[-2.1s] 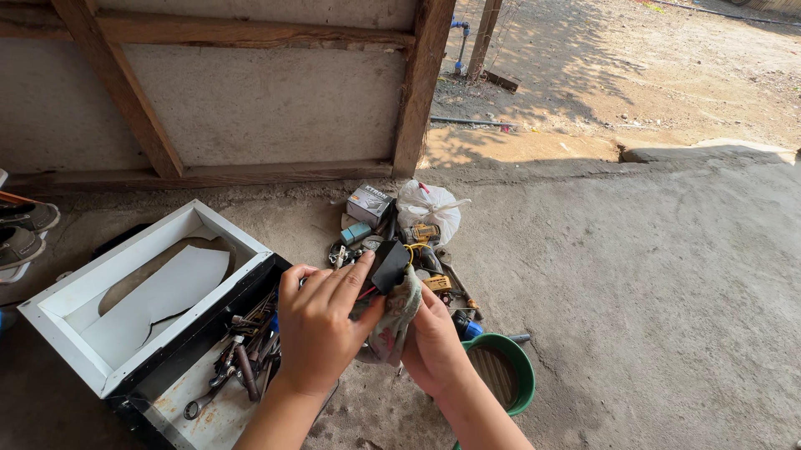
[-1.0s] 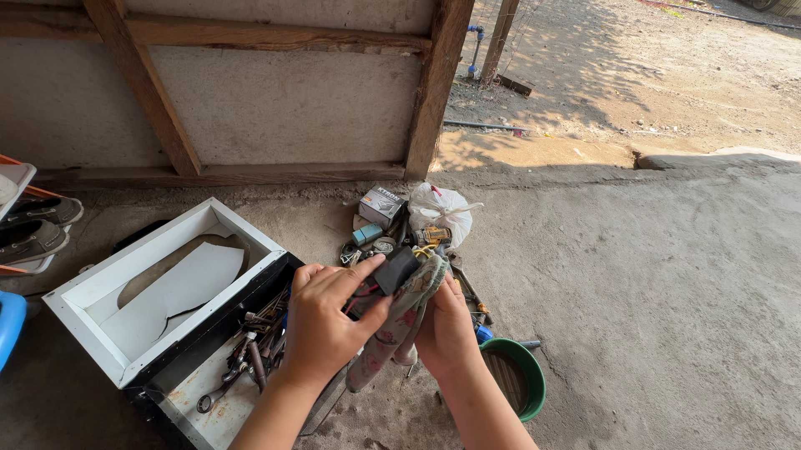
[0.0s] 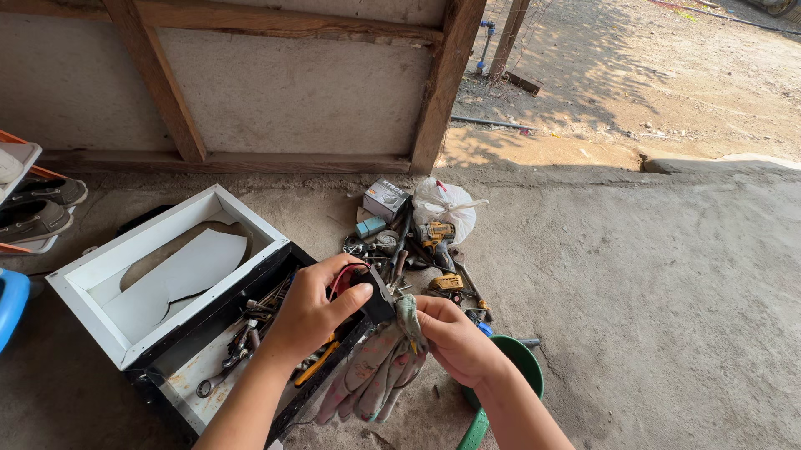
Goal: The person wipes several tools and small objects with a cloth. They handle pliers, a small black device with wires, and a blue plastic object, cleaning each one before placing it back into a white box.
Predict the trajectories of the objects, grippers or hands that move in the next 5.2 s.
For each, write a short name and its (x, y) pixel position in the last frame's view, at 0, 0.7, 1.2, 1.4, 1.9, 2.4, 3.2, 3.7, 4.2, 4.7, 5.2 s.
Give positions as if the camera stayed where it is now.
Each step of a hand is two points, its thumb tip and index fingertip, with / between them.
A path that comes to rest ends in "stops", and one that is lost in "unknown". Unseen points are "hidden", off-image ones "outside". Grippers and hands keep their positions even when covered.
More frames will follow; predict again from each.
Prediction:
small black device with wires: (372, 294) (371, 263) (371, 262) (376, 271) (385, 288) (381, 297) (380, 272) (381, 274) (387, 273) (389, 273) (397, 271)
gray-green patterned cloth: (382, 363) (377, 339) (387, 324) (388, 311) (403, 311) (424, 295) (430, 284) (392, 336) (402, 325) (402, 332) (406, 333)
left hand: (369, 287)/(373, 281) (364, 250)/(366, 261) (375, 272)/(372, 239) (376, 285)/(374, 258) (384, 295)/(374, 275) (387, 298)/(376, 277) (374, 284)/(381, 252) (381, 281)/(384, 255) (390, 284)/(389, 252) (380, 288)/(386, 258) (393, 285)/(396, 253)
right hand: (408, 313)/(388, 316) (382, 316)/(371, 321) (406, 282)/(391, 266) (397, 279)/(391, 261) (440, 254)/(432, 251) (453, 255)/(444, 244) (449, 264)/(434, 250) (409, 296)/(410, 279) (414, 296)/(410, 268) (409, 295)/(416, 275) (424, 292)/(428, 285)

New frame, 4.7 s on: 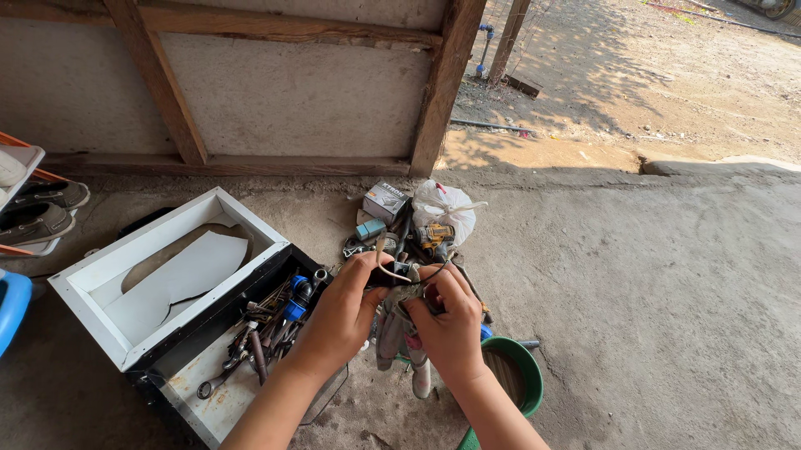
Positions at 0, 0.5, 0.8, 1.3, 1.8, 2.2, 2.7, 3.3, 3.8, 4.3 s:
small black device with wires: (389, 274) (398, 272) (373, 252) (381, 262) (382, 259) (382, 268) (385, 272) (383, 272) (376, 280) (356, 289)
gray-green patterned cloth: (402, 333) (406, 334) (423, 347) (401, 342) (399, 329) (403, 344) (407, 330) (414, 305) (396, 343) (392, 339)
left hand: (380, 288)/(386, 258) (393, 286)/(396, 254) (380, 262)/(371, 235) (387, 280)/(380, 261) (388, 290)/(382, 273) (381, 303)/(383, 284) (395, 293)/(368, 287) (384, 282)/(389, 254) (363, 263)/(390, 266) (348, 260)/(371, 284)
right hand: (409, 296)/(416, 276) (425, 293)/(428, 286) (425, 308)/(420, 292) (407, 313)/(411, 267) (408, 307)/(407, 279) (411, 300)/(410, 274) (432, 290)/(434, 274) (420, 294)/(410, 278) (402, 300)/(400, 281) (402, 298)/(399, 283)

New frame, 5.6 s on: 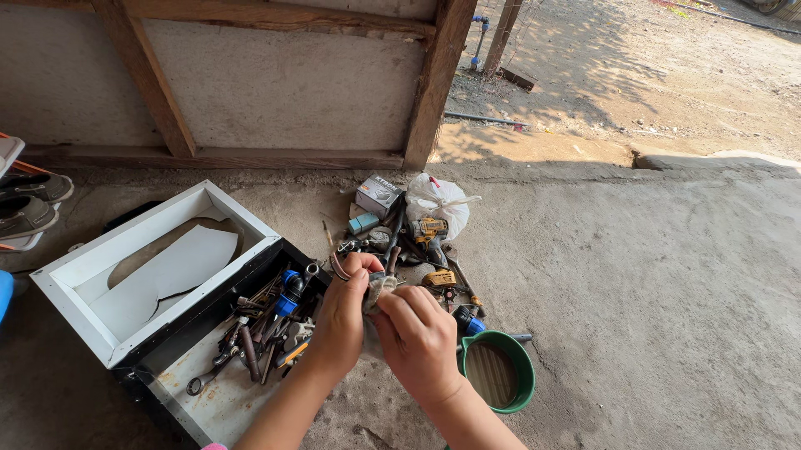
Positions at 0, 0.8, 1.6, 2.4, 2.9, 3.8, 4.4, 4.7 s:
small black device with wires: (369, 280) (348, 264) (349, 277) (349, 273) (323, 265) (346, 264) (303, 243) (366, 277)
gray-green patterned cloth: (379, 306) (381, 325) (363, 300) (364, 307) (354, 323) (363, 321) (360, 343) (378, 307)
left hand: (355, 272)/(375, 271) (317, 239)/(358, 244) (333, 259)/(366, 266) (326, 252)/(365, 257) (287, 236)/(319, 244) (320, 244)/(349, 239) (273, 225)/(313, 213) (349, 255)/(371, 254)
right hand: (379, 313)/(381, 297) (398, 298)/(400, 294) (366, 308)/(367, 291) (366, 284)/(368, 280) (382, 271)/(362, 264) (367, 293)/(373, 272) (407, 285)/(398, 274) (388, 270)/(388, 260)

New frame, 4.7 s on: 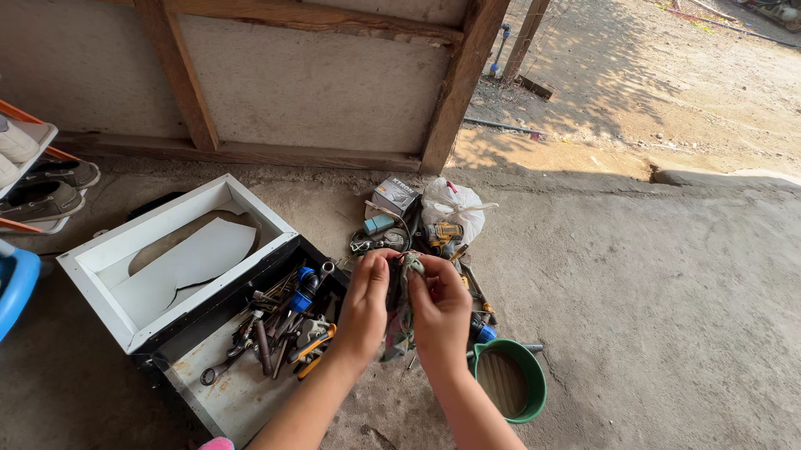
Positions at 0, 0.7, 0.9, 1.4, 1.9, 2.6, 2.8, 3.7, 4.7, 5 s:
small black device with wires: (392, 280) (400, 290) (400, 296) (417, 313) (349, 290) hidden hidden hidden hidden hidden
gray-green patterned cloth: (402, 310) (412, 298) (412, 310) (426, 292) (451, 309) (444, 301) (460, 297) (537, 298) (581, 289) (597, 286)
left hand: (377, 257)/(397, 257) (393, 273)/(397, 274) (393, 276)/(395, 278) (412, 293)/(410, 296) (333, 276)/(340, 278) (398, 289)/(395, 268) (440, 290)/(445, 278) (391, 312)/(388, 307) (436, 319)/(432, 320) (451, 338)/(446, 331)
right hand: (413, 274)/(413, 264) (428, 275)/(420, 260) (423, 283)/(413, 274) (459, 266)/(455, 264) (489, 263)/(491, 262) (490, 256)/(489, 253) (490, 262)/(494, 264) (565, 291)/(545, 290) (606, 289)/(591, 292) (618, 281)/(602, 288)

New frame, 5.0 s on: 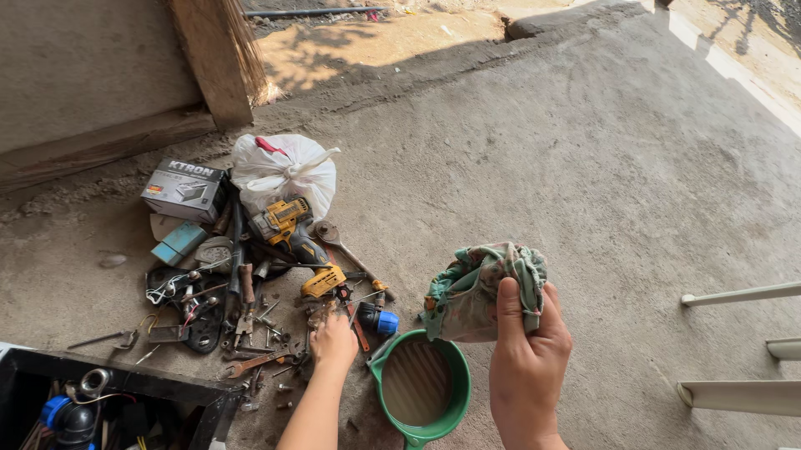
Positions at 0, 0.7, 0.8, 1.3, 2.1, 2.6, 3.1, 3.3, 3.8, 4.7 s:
gray-green patterned cloth: (482, 292) (471, 303) (474, 306) (476, 318) (339, 415) outside outside outside outside outside
blue and black plastic pipe fitting: (378, 320) (378, 320) (379, 307) (395, 309) (300, 445) outside outside outside outside outside
left hand: (350, 333)/(343, 325) (371, 325)/(377, 306) (385, 320)/(375, 295) (404, 324)/(393, 279) (297, 424)/(330, 391) outside outside outside outside outside
right hand: (507, 283)/(490, 289) (493, 297)/(480, 296) (496, 297)/(484, 299) (506, 299)/(493, 303) (362, 379)/(340, 391) outside outside outside outside outside

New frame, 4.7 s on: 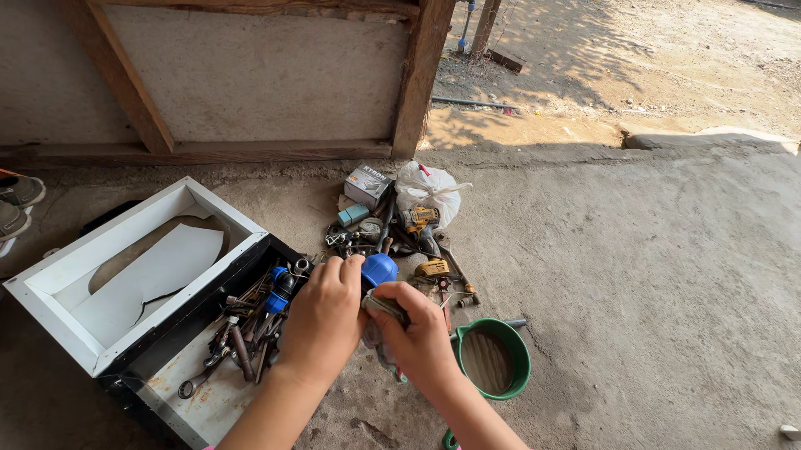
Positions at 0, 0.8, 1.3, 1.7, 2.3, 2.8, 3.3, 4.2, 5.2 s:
gray-green patterned cloth: (384, 321) (407, 303) (377, 340) (365, 307) (377, 320) (421, 316) (417, 342) (367, 360) (353, 348)
blue and black plastic pipe fitting: (377, 275) (361, 287) (363, 303) (347, 276) (362, 277) (385, 275) (415, 297) (351, 288) (331, 280)
left hand: (358, 297)/(356, 259) (364, 304)/(358, 264) (358, 326)/(354, 282) (350, 293)/(359, 282) (341, 256)/(369, 280) (362, 238)/(394, 280) (404, 262)/(414, 306) (336, 263)/(342, 289) (302, 252)/(312, 290)
right hand: (375, 312)/(378, 298) (443, 250)/(431, 249) (390, 260)/(389, 263) (359, 276)/(364, 264) (385, 253)/(383, 250) (446, 246)/(442, 242) (439, 256)/(438, 256) (375, 318)/(364, 294) (369, 307)/(383, 303)

